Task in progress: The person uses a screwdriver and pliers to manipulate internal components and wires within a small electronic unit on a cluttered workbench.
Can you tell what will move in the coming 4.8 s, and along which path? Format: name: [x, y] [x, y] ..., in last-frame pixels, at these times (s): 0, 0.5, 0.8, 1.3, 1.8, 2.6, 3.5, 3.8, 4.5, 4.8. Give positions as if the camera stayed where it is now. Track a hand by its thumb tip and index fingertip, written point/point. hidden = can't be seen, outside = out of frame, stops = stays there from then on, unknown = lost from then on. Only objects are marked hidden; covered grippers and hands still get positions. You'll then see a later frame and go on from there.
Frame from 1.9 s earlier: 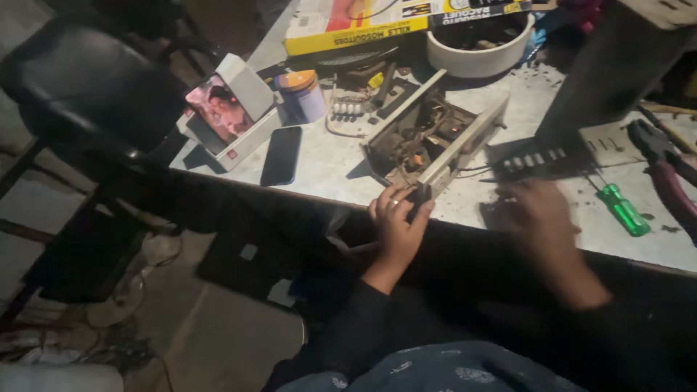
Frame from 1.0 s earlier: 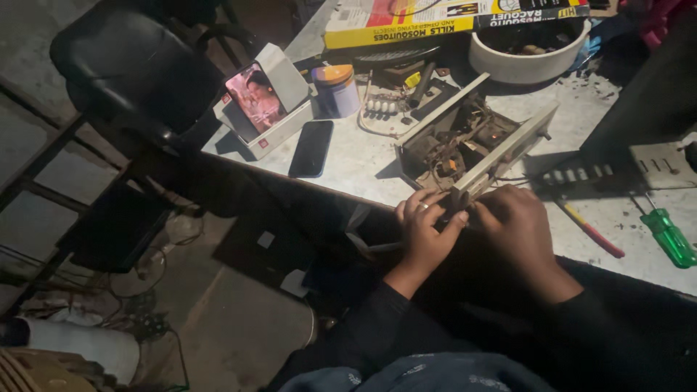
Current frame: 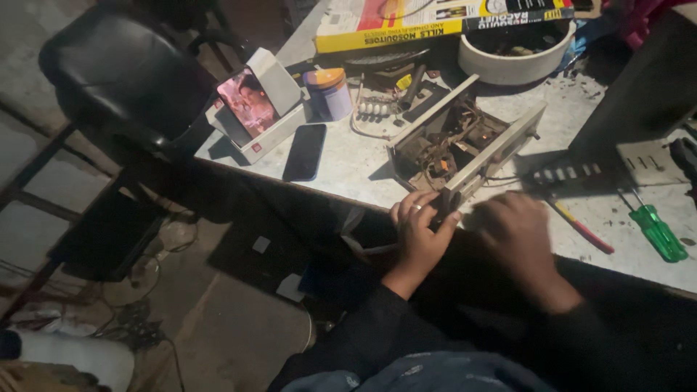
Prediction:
green-handled screwdriver: [652, 226] [652, 211] [629, 211] [507, 242] [511, 241] stops
right hand: [481, 225]/[484, 210] [649, 214]/[668, 207] [629, 218]/[628, 210] [517, 246]/[504, 234] [513, 253]/[508, 235] [516, 247]/[515, 224] [515, 247]/[515, 224] [516, 245]/[512, 223] [506, 242]/[513, 224] [506, 246]/[514, 226]

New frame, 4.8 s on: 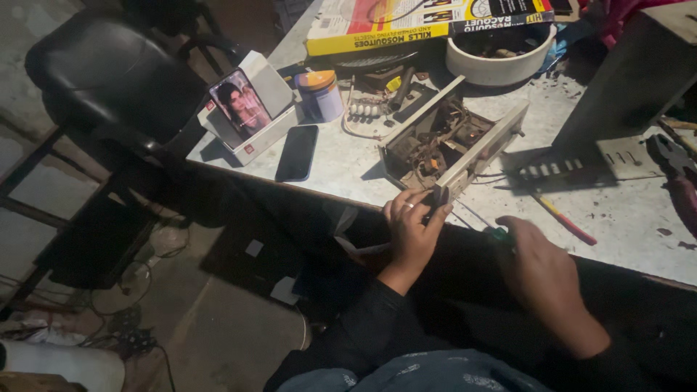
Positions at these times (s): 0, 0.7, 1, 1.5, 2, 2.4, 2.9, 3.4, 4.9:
green-handled screwdriver: [499, 234] [500, 229] [495, 228] [495, 226] [500, 231] [497, 226] [626, 215] [649, 219] [649, 219]
right hand: [495, 243]/[503, 223] [499, 240]/[500, 222] [494, 237]/[498, 220] [497, 240]/[499, 222] [496, 243]/[496, 223] [497, 241]/[495, 221] [622, 218]/[633, 206] [460, 205]/[464, 192] [457, 206]/[467, 200]

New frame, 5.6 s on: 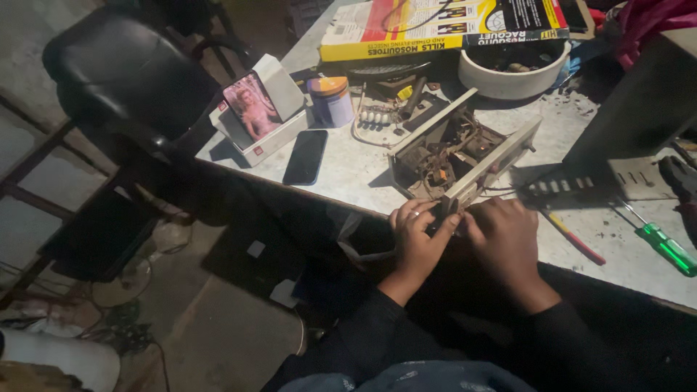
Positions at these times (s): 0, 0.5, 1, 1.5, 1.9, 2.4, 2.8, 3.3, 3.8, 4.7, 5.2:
green-handled screwdriver: [660, 242] [660, 242] [660, 242] [660, 242] [660, 242] [658, 235] [598, 231] [509, 252] [506, 248] [503, 234] [502, 236]
left hand: [458, 219]/[445, 217] [459, 219]/[447, 213] [459, 220]/[447, 212] [459, 221]/[447, 216] [460, 221]/[442, 219] [455, 224]/[439, 220] [454, 223]/[438, 222] [452, 223]/[434, 226] [454, 224]/[438, 224] [460, 220]/[447, 217] [459, 218]/[445, 216]
right hand: [465, 217]/[471, 212] [468, 222]/[479, 212] [467, 221]/[474, 213] [471, 215]/[478, 212] [468, 223]/[474, 211] [639, 233]/[657, 223] [591, 237]/[595, 229] [504, 262]/[501, 247] [504, 259]/[504, 242] [518, 253]/[512, 233] [517, 259]/[513, 233]

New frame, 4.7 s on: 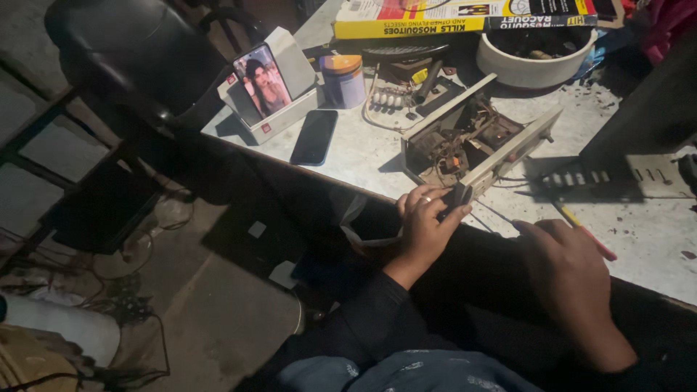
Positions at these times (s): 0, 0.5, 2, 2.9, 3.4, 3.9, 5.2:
green-handled screwdriver: [517, 226] [515, 228] [510, 225] [498, 208] [484, 211] stops
right hand: [527, 247]/[523, 226] [525, 253]/[523, 227] [512, 248]/[515, 224] [495, 224]/[495, 202] [480, 216]/[485, 206] [474, 224]/[479, 205] [477, 218]/[483, 202]

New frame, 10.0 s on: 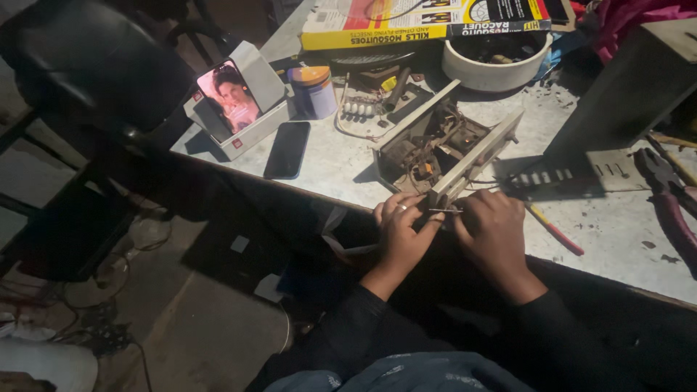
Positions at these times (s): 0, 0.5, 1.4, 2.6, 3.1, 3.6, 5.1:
green-handled screwdriver: [460, 211] [462, 210] [461, 210] hidden hidden [469, 196] [471, 207]
right hand: [456, 218]/[464, 205] [454, 217]/[465, 204] [453, 218]/[460, 206] [512, 142]/[539, 127] [453, 210]/[475, 174] [466, 214]/[485, 181] [457, 219]/[470, 190]

